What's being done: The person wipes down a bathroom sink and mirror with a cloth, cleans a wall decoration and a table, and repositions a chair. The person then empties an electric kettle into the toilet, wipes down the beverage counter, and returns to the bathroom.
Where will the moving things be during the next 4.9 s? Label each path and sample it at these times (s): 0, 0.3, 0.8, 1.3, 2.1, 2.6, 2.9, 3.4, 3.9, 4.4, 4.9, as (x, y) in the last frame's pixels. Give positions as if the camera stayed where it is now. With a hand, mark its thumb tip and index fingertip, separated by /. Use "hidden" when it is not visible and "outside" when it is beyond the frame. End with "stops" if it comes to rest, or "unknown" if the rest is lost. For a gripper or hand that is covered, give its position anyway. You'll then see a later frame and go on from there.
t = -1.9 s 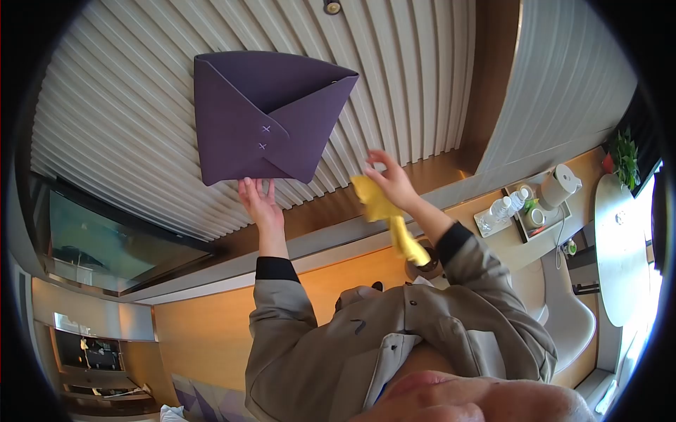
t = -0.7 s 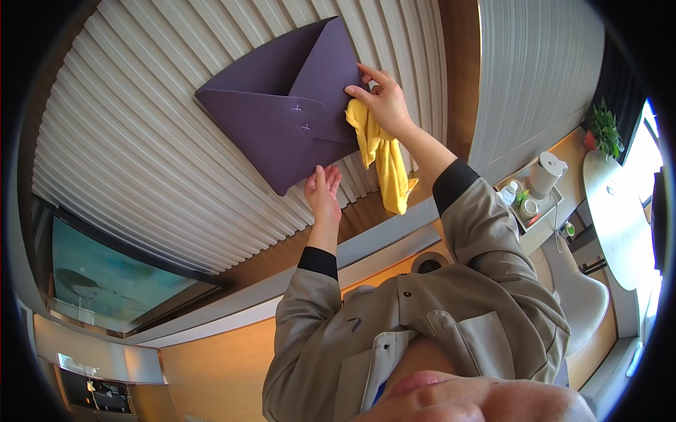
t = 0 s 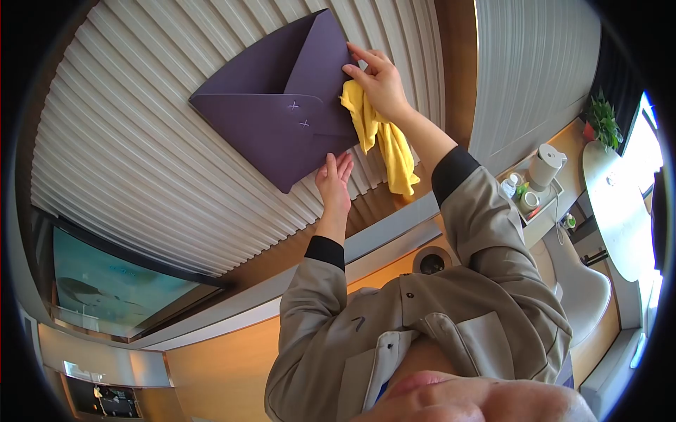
purple envelope-shaped holder: (285, 103) (284, 107) (286, 110) (275, 111) (250, 142) (249, 129) (250, 129) (271, 119) (268, 122) (259, 133) (269, 123)
yellow cloth: (380, 135) (378, 140) (378, 141) (375, 141) (418, 136) (411, 129) (410, 133) (402, 141) (405, 136) (386, 154) (418, 154)
left hand: (328, 155)/(339, 155) (324, 159)/(336, 160) (321, 162)/(334, 163) (318, 165)/(334, 164) (318, 163)/(326, 157) (323, 155)/(329, 152) (328, 149)/(334, 148) (293, 51)/(277, 44) (268, 56)/(262, 59) (272, 59)/(265, 59) (277, 57)/(268, 55)
right hand: (347, 70)/(349, 47) (348, 79)/(351, 56) (347, 81)/(350, 59) (351, 94)/(356, 67) (374, 129)/(371, 102) (367, 120)/(363, 90) (365, 123)/(360, 93) (352, 122)/(351, 102) (362, 117)/(360, 96) (340, 138)/(334, 120) (357, 119)/(351, 100)

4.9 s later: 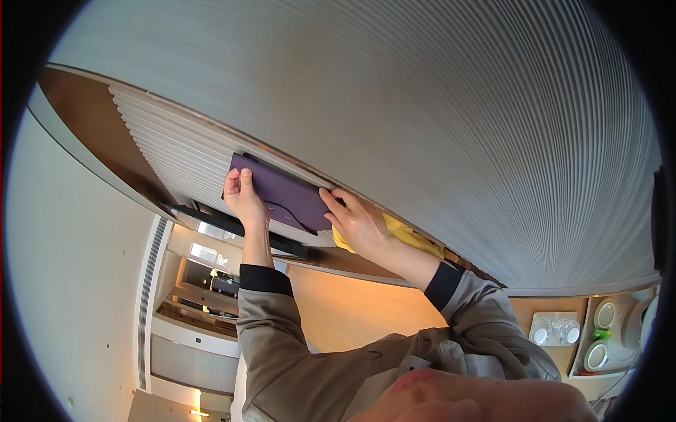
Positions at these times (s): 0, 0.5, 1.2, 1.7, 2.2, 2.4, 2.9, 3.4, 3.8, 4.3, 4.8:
purple envelope-shaped holder: (283, 195) (305, 201) stops
yellow cloth: (401, 267) (409, 305) (506, 389) (513, 312) (511, 302) (512, 350) (550, 401) (575, 396) outside hidden hidden
left hand: (246, 169)/(241, 168) (378, 277)/(392, 266) (438, 364)/(447, 364) (417, 353)/(422, 353) (404, 351)/(408, 353) (414, 348)/(417, 349) (432, 390)/(437, 389) outside outside unknown
right hand: (332, 217)/(327, 195) (382, 275)/(378, 265) (525, 384)/(538, 384) (506, 326)/(512, 313) (517, 294)/(525, 286) (500, 357)/(507, 344) (576, 399)/(587, 395) (588, 386)/(593, 379) outside unknown

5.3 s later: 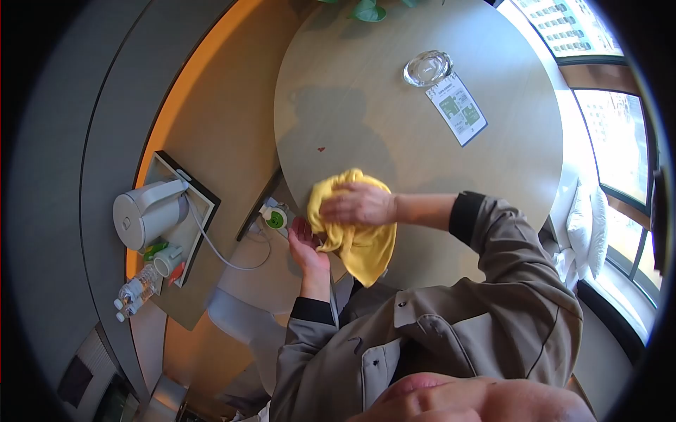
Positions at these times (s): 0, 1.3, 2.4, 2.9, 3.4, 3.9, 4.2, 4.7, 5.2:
yellow cloth: (355, 224) (477, 12) (533, 116) (516, 167) (499, 222) (451, 232) (419, 175) (367, 153) (350, 240)
left hand: (288, 229)/(297, 217) (296, 232)/(291, 222) (376, 244)/(359, 239) (403, 346)/(398, 341) (421, 341)/(419, 336) (431, 335)/(430, 330) (435, 323)/(433, 319) (443, 319)/(440, 315) (446, 312)/(444, 308)
right hand: (339, 203)/(321, 199) (471, 5)/outside (525, 118)/(528, 105) (513, 171)/(513, 159) (490, 230)/(492, 212) (454, 233)/(448, 227) (416, 174)/(407, 162) (361, 148)/(352, 141) (346, 244)/(337, 243)

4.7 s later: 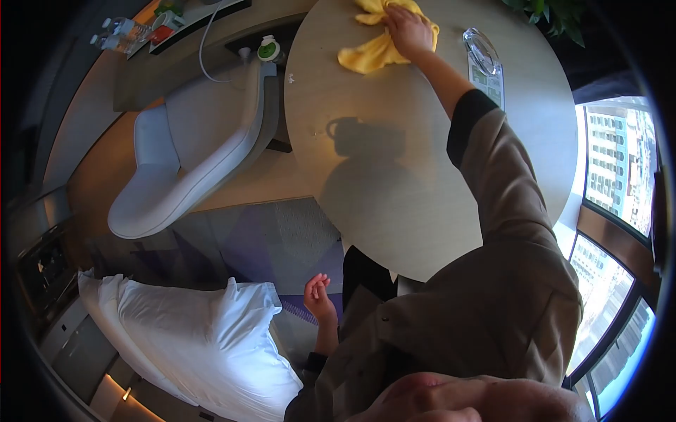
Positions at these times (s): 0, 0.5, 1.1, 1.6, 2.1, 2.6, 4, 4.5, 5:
yellow cloth: (388, 38) (310, 83) (308, 157) (309, 123) (294, 64) (309, 54) (315, 113) (333, 193) (468, 218)
left hand: (320, 281)/(320, 275) (330, 276)/(330, 270) (332, 267)/(332, 260) (366, 240)/(359, 230) (370, 241)/(358, 232) (371, 241)/(360, 231) (369, 240)/(360, 230) (357, 247)/(356, 235) (303, 256)/(302, 244)
right hand: (387, 27)/(385, 23) (304, 82)/(297, 76) (309, 143)/(298, 139) (296, 107)/(291, 98) (287, 69)/(286, 58) (290, 54)/(296, 44) (318, 116)/(317, 100) (334, 207)/(322, 184) (456, 229)/(468, 215)

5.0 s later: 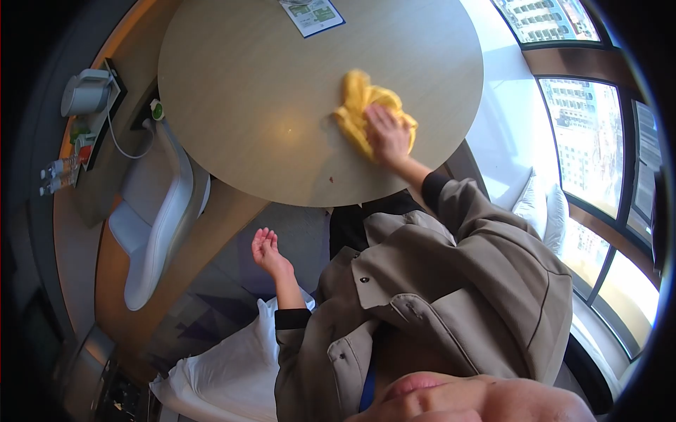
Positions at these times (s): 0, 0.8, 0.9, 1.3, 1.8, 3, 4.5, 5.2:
yellow cloth: (374, 116) (398, 165) (457, 108) (446, 66) (396, 13) (349, 21) (377, 90) outside
printed information card: (312, 14) (312, 14) (312, 14) (312, 14) (312, 14) (314, 7) (335, 16) (338, 13)
left hand: (265, 237)/(259, 228) (252, 194)/(239, 193) (245, 178)/(228, 174) (287, 12)/outside (302, 1)/outside (321, 37)/(300, 22) (311, 12)/(316, 2) (313, 11)/(317, 3)
right hand: (371, 133)/(371, 114) (407, 160)/(399, 150) (453, 111)/(462, 101) (440, 57)/(441, 46) (392, 8)/outside (341, 25)/(326, 21) (385, 103)/(364, 91) outside

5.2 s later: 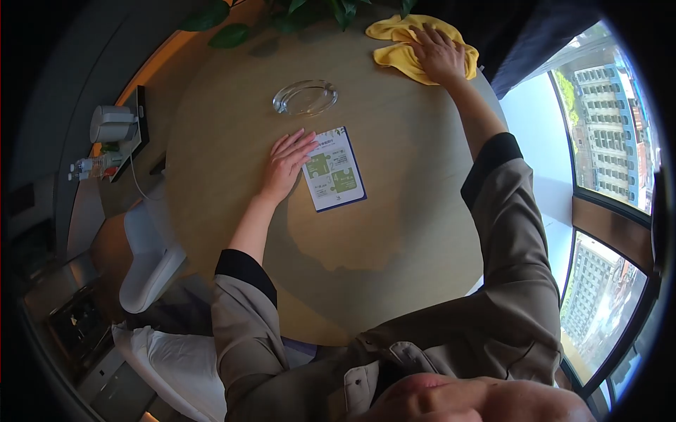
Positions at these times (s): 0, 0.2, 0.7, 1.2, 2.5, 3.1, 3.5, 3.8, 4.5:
yellow cloth: (420, 49) (486, 114) (347, 292) (208, 239) (181, 136) stops
light grey chair: (151, 251) (151, 251) (151, 251) (151, 251) (151, 251) (154, 250) (172, 278) (204, 311) (255, 338)
left hand: (308, 157)/(317, 144) (301, 159)/(306, 145) (189, 278)/(181, 268) (138, 315)/(132, 308) unknown
right hand: (417, 45)/(420, 28) (488, 115)/(490, 97) (345, 299)/(334, 285) (209, 245)/(196, 233) (174, 136)/(174, 121) (150, 283)/(166, 276) (188, 329)/(195, 325) (232, 371)/(237, 367) (286, 398)/(288, 395)

